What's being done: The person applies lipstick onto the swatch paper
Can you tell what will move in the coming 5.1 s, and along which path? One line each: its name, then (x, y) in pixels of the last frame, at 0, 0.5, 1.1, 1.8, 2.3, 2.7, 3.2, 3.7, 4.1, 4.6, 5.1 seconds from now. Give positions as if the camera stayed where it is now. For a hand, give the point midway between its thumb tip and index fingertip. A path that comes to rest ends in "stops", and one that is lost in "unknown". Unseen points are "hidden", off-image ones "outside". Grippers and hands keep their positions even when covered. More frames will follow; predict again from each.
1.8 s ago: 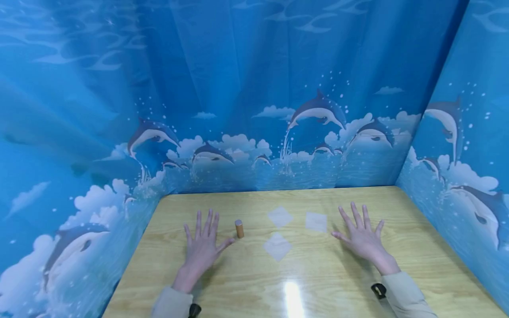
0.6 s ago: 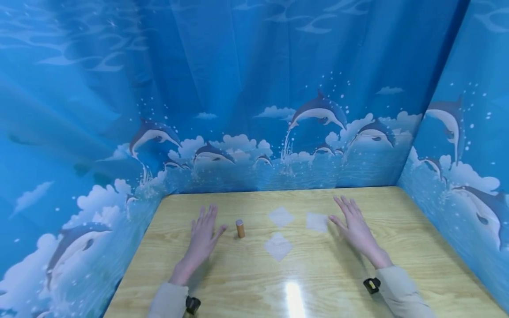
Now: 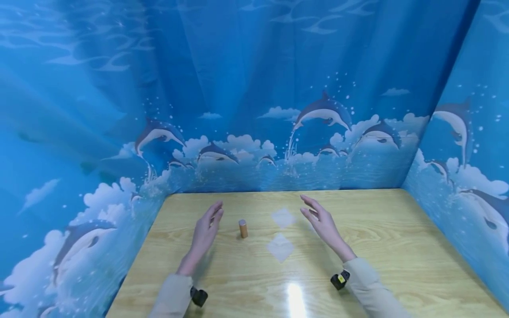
red lipstick in gold tube: (244, 233) (244, 233) (244, 233) (245, 231) (246, 228) (252, 224) (265, 220) (277, 223) (284, 229) (290, 235) (293, 240)
gold lipstick cap: (243, 226) (243, 226) (243, 226) (243, 224) (243, 222) (247, 219) (258, 218) (265, 223) (272, 228) (277, 235) (279, 240)
left hand: (220, 206) (232, 208) (243, 217) (244, 221) (245, 218) (248, 214) (256, 217) (264, 223) (270, 230) (276, 236) (282, 241)
right hand: (301, 202) (273, 210) (246, 226) (242, 232) (243, 229) (250, 224) (263, 221) (273, 224) (280, 230) (286, 237) (288, 242)

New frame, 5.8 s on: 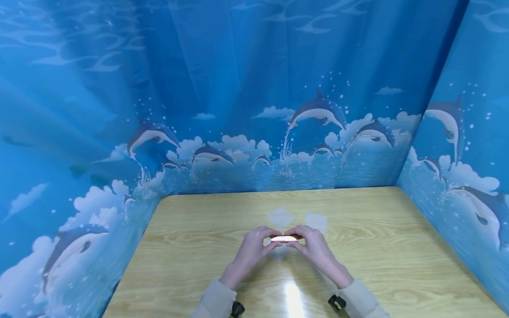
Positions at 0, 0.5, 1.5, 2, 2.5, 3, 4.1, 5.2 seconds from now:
red lipstick in gold tube: (289, 238) (293, 236) (297, 231) (298, 232) (297, 233) (297, 235) (296, 234) (291, 232)
gold lipstick cap: (277, 238) (272, 237) (259, 229) (243, 222) (233, 227) (232, 233) stops
left hand: (281, 240) (276, 238) (263, 230) (246, 223) (235, 229) (233, 233) (226, 218) (269, 226)
right hand: (285, 240) (292, 237) (298, 233) (299, 233) (298, 236) (297, 237) (297, 236) (291, 235)

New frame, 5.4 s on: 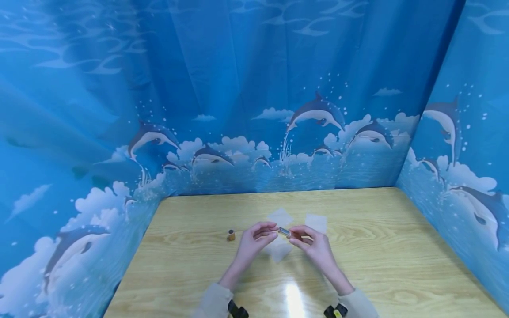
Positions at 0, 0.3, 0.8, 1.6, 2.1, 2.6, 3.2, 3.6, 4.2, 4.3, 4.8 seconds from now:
left hand: (276, 230) (280, 233) (284, 231) (289, 229) (289, 229) stops

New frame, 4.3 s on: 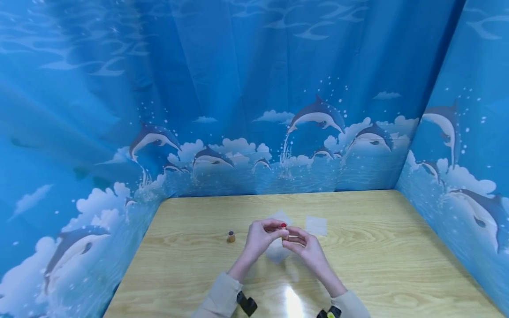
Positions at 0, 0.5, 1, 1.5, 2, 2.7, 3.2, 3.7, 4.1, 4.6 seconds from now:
red lipstick in gold tube: (285, 236) (285, 234) (285, 235) (289, 229) (295, 226) (300, 225) (300, 227) (299, 229) (296, 227) (292, 229)
left hand: (287, 228) (287, 227) (287, 226) (286, 223) (279, 218) (273, 225) (269, 242) (270, 257) (271, 265) (273, 267)
right hand: (283, 236) (284, 238) (284, 235) (288, 233) (295, 231) (302, 229) (301, 228) (299, 227) (297, 227) (292, 225)

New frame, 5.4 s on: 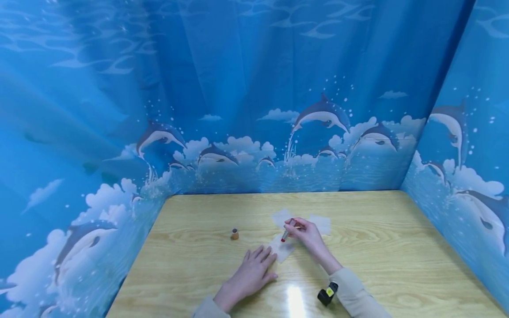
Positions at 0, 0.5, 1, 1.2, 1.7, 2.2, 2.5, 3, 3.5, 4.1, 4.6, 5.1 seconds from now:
red lipstick in gold tube: (287, 231) (280, 237) (277, 239) (276, 240) (275, 241) (277, 241) (279, 241) (282, 240) (284, 240) (287, 240) (289, 239) (293, 237)
right hand: (285, 225) (276, 231) (272, 234) (269, 235) (268, 237) (270, 236) (272, 236) (275, 236) (278, 236) (281, 236) (284, 235) (288, 232)

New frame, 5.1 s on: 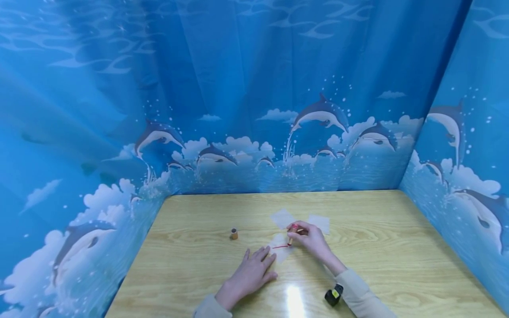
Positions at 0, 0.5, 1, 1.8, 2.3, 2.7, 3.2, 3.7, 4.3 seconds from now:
red lipstick in gold tube: (292, 237) (298, 234) (300, 232) (303, 228) (304, 226) (305, 224) (301, 215) (293, 209) (282, 209)
left hand: (276, 266) (276, 264) (275, 259) (275, 237) (278, 229) stops
right hand: (287, 231) (294, 228) (297, 227) (300, 222) (301, 219) (302, 218) (298, 209) (289, 205) (277, 204)

